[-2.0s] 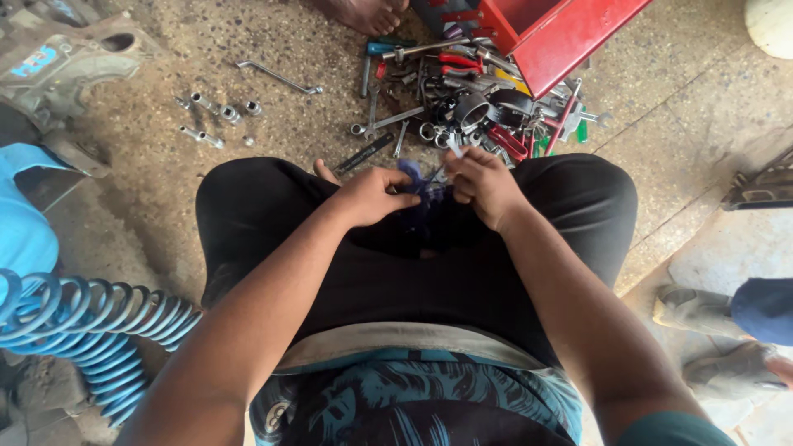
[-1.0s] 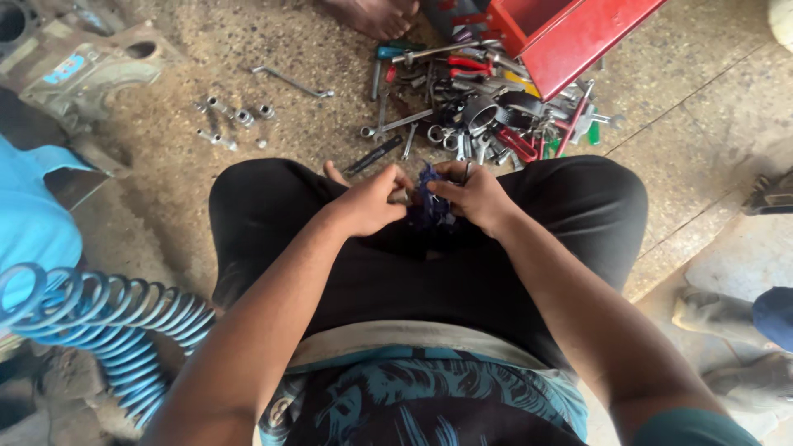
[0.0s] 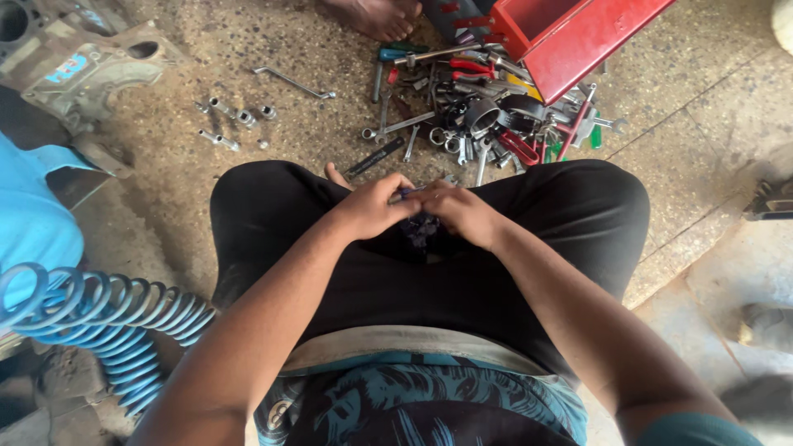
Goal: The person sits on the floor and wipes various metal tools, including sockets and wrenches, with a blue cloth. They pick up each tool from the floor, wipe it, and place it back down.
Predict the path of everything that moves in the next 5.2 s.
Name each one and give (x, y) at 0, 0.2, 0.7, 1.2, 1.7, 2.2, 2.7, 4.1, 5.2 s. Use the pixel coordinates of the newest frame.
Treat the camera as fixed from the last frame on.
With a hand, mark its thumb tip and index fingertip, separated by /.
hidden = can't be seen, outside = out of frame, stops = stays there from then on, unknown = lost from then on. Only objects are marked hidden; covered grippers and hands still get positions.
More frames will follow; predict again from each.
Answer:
blue cloth: (419, 223) (422, 222) (416, 215) (416, 214) (407, 225) (412, 206) (417, 239) (417, 231) (411, 245)
thin metal hex key: (446, 177) (442, 177) (433, 175) (428, 191) (430, 196) (432, 201) (422, 212) hidden hidden
left hand: (419, 208)/(409, 191) (417, 200)/(408, 195) (406, 192)/(405, 186) (412, 208)/(410, 181) (410, 215)/(408, 199) (413, 211)/(404, 205) (415, 221)/(413, 207) (415, 216)/(410, 198) (416, 230)/(403, 215)
right hand: (433, 202)/(416, 198) (442, 184)/(425, 195) (439, 185)/(428, 185) (427, 200)/(421, 188) (414, 223)/(417, 213) (424, 206)/(426, 197) (413, 220)/(413, 207) (415, 208)/(419, 207) (415, 222)/(406, 209)

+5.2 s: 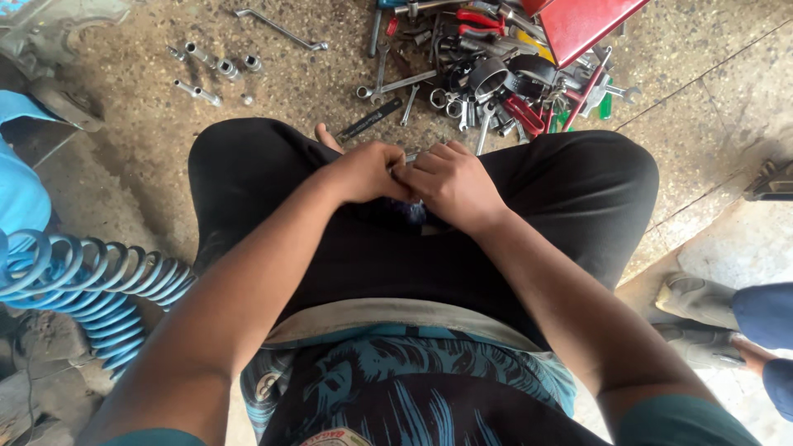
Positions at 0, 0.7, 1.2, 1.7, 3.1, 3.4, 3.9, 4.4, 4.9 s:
blue cloth: (406, 212) (418, 205) (424, 169) (427, 175) (420, 187) (426, 182) (426, 181) (420, 185) (426, 194)
small steel socket: hidden (405, 177) (387, 136) (399, 135) (403, 154) (405, 151) (409, 152) (408, 151) (410, 167)
thin metal hex key: hidden hidden (455, 152) hidden (423, 153) (423, 146) (431, 151) (433, 147) hidden
left hand: (412, 196)/(398, 180) (416, 195)/(425, 129) (396, 147)/(403, 131) (408, 133)/(411, 132) (403, 151)/(410, 150) (403, 152)/(420, 146) (416, 161)/(418, 147) (415, 157)/(419, 156) (417, 176)/(417, 164)
right hand: (413, 188)/(403, 174) (412, 180)/(410, 186) (435, 148)/(437, 145) (429, 153)/(436, 145) (415, 164)/(416, 145) (420, 155)/(424, 146) (426, 161)/(418, 156) (428, 153)/(426, 155) (422, 167)/(427, 172)

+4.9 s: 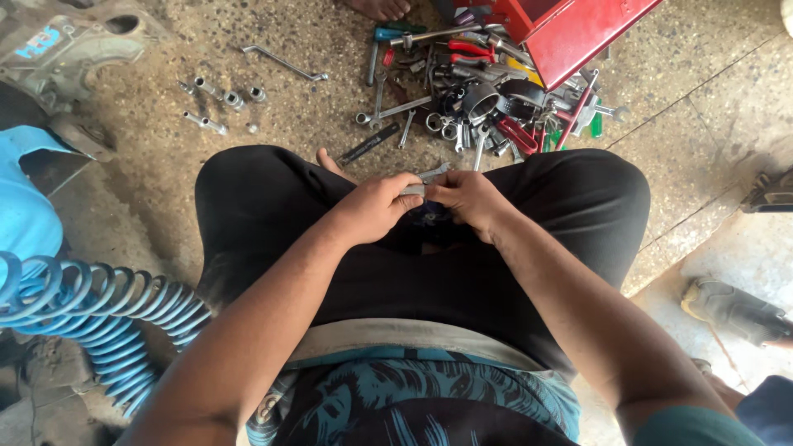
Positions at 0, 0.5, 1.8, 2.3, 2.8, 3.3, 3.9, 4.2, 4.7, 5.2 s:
blue cloth: (429, 214) (422, 196) (410, 219) (412, 221) (417, 221) (414, 174) (419, 193) (416, 202) (412, 184) (411, 219)
small steel socket: (413, 190) (402, 170) (406, 179) (407, 187) (412, 183) (381, 175) hidden hidden hidden hidden
thin metal hex key: hidden hidden (430, 193) (426, 193) (444, 170) (463, 147) (434, 178) (427, 188) hidden hidden
left hand: (420, 198)/(419, 186) (413, 177)/(423, 164) (415, 173)/(413, 185) (417, 182)/(416, 196) (430, 189)/(422, 187) (395, 158)/(401, 172) (408, 150)/(413, 169) (401, 149)/(408, 175) (396, 146)/(402, 158) (414, 154)/(407, 153)
right hand: (424, 189)/(429, 194) (438, 169)/(436, 162) (421, 197)/(428, 188) (421, 202)/(421, 178) (433, 189)/(422, 165) (459, 165)/(456, 145) (415, 187)/(421, 173) (412, 192)/(414, 178) (420, 196)/(400, 179) (413, 188)/(405, 187)

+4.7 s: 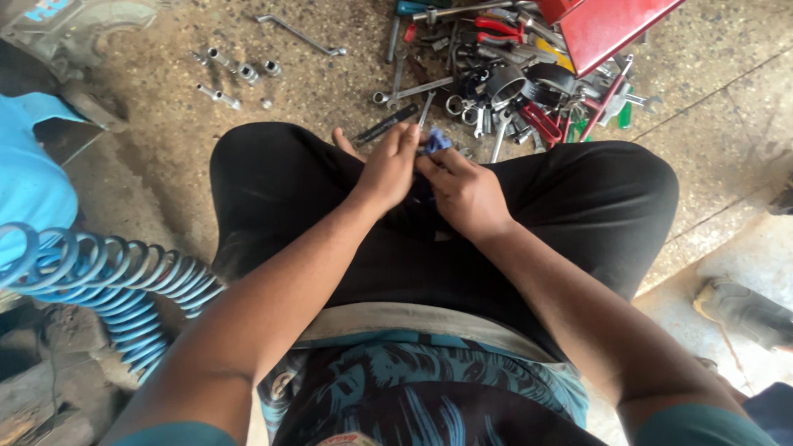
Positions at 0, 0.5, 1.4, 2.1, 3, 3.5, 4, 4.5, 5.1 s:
blue cloth: (428, 167) (424, 204) (424, 188) (429, 196) (434, 193) (425, 190) (433, 199) (439, 211) (420, 115)
small steel socket: hidden hidden hidden (286, 119) (279, 88) stops
large steel socket: (471, 114) (471, 114) (471, 114) (471, 114) (456, 121) (448, 125) (408, 129) (398, 134) (385, 141)
left hand: (414, 127)/(418, 140) (431, 136)/(424, 135) (300, 92)/(284, 84) (356, 88)/(331, 68) (470, 135)/(460, 111) (455, 141)/(441, 122) (404, 123)/(411, 114) (424, 206)/(431, 192) (407, 105)/(407, 128)
right hand: (435, 181)/(416, 161) (429, 172)/(420, 170) (433, 193)/(427, 190) (417, 232)/(422, 235) (439, 233)/(431, 220) (438, 230)/(421, 216) (450, 228)/(422, 201) (498, 175)/(482, 156) (505, 187)/(502, 188)

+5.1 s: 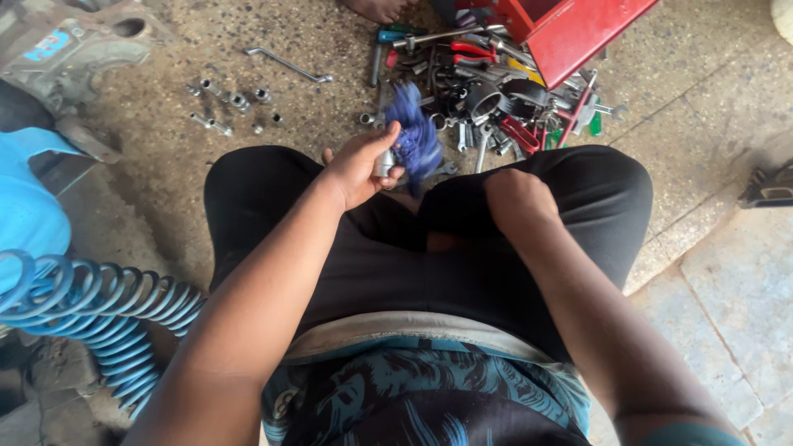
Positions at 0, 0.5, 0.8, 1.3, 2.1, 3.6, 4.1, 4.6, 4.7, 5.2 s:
blue cloth: (415, 136) (420, 151) (404, 151) (435, 164) (466, 147) (428, 189) (427, 210) (424, 227) (416, 219) (429, 193)
thin metal hex key: hidden hidden hidden (456, 169) (529, 125) (457, 174) (439, 188) (434, 190) (449, 172) (427, 224)
large steel socket: (384, 162) (383, 185) (385, 183) (395, 192) (412, 168) (409, 175) (419, 184) (413, 195) (420, 185) (418, 182)
left hand: (403, 128)/(403, 149) (405, 161)/(397, 171) (408, 159)/(397, 170) (419, 168)/(426, 172) (412, 189)/(419, 151) (422, 188)/(405, 172) (426, 194)/(428, 141) (412, 202)/(425, 163) (413, 184)/(431, 153) (418, 214)/(431, 169)
right hand: (499, 197)/(496, 199) (518, 187)/(516, 189) (512, 160)/(500, 145) (433, 171)/(426, 154) (492, 124)/(494, 121) (426, 188)/(421, 171) (424, 187)/(423, 180) (422, 204)/(412, 196) (424, 194)/(415, 191) (437, 209)/(424, 195)

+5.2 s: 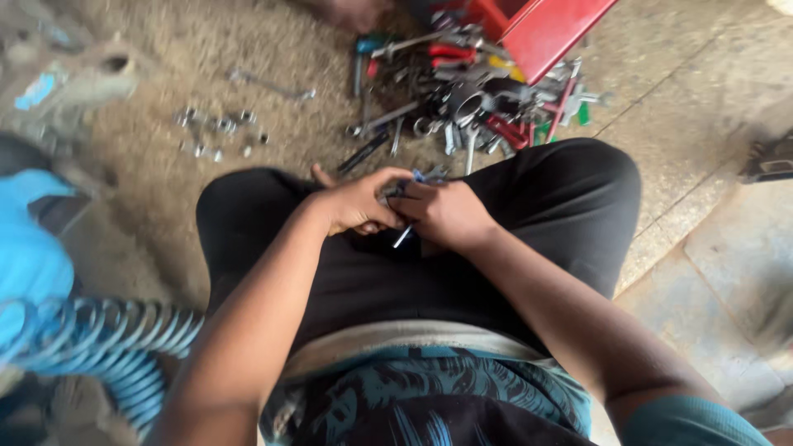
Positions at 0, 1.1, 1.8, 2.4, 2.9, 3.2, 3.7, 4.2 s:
blue cloth: (403, 204) (406, 208) (398, 192) (379, 230) (390, 239) (390, 238) (402, 229) (405, 217)
thin metal hex key: (403, 235) (432, 190) (393, 217) (384, 224) (415, 212) (405, 223) (427, 174) (426, 180)
large steel socket: (390, 195) (391, 199) (377, 195) (368, 201) (382, 210) (378, 207) (388, 195) (390, 193)
left hand: (394, 226)/(405, 179) (398, 215)/(405, 169) (392, 217)/(387, 178) (378, 229)/(393, 201) (386, 237)/(403, 202) (382, 234)/(392, 221) (378, 203)/(398, 148) (382, 210)/(400, 152)
right hand: (411, 219)/(397, 207) (407, 207)/(394, 202) (404, 213)/(385, 197) (400, 216)/(378, 206) (393, 219)/(379, 213) (418, 211)/(387, 202) (405, 191)/(401, 195) (403, 197)/(390, 194)

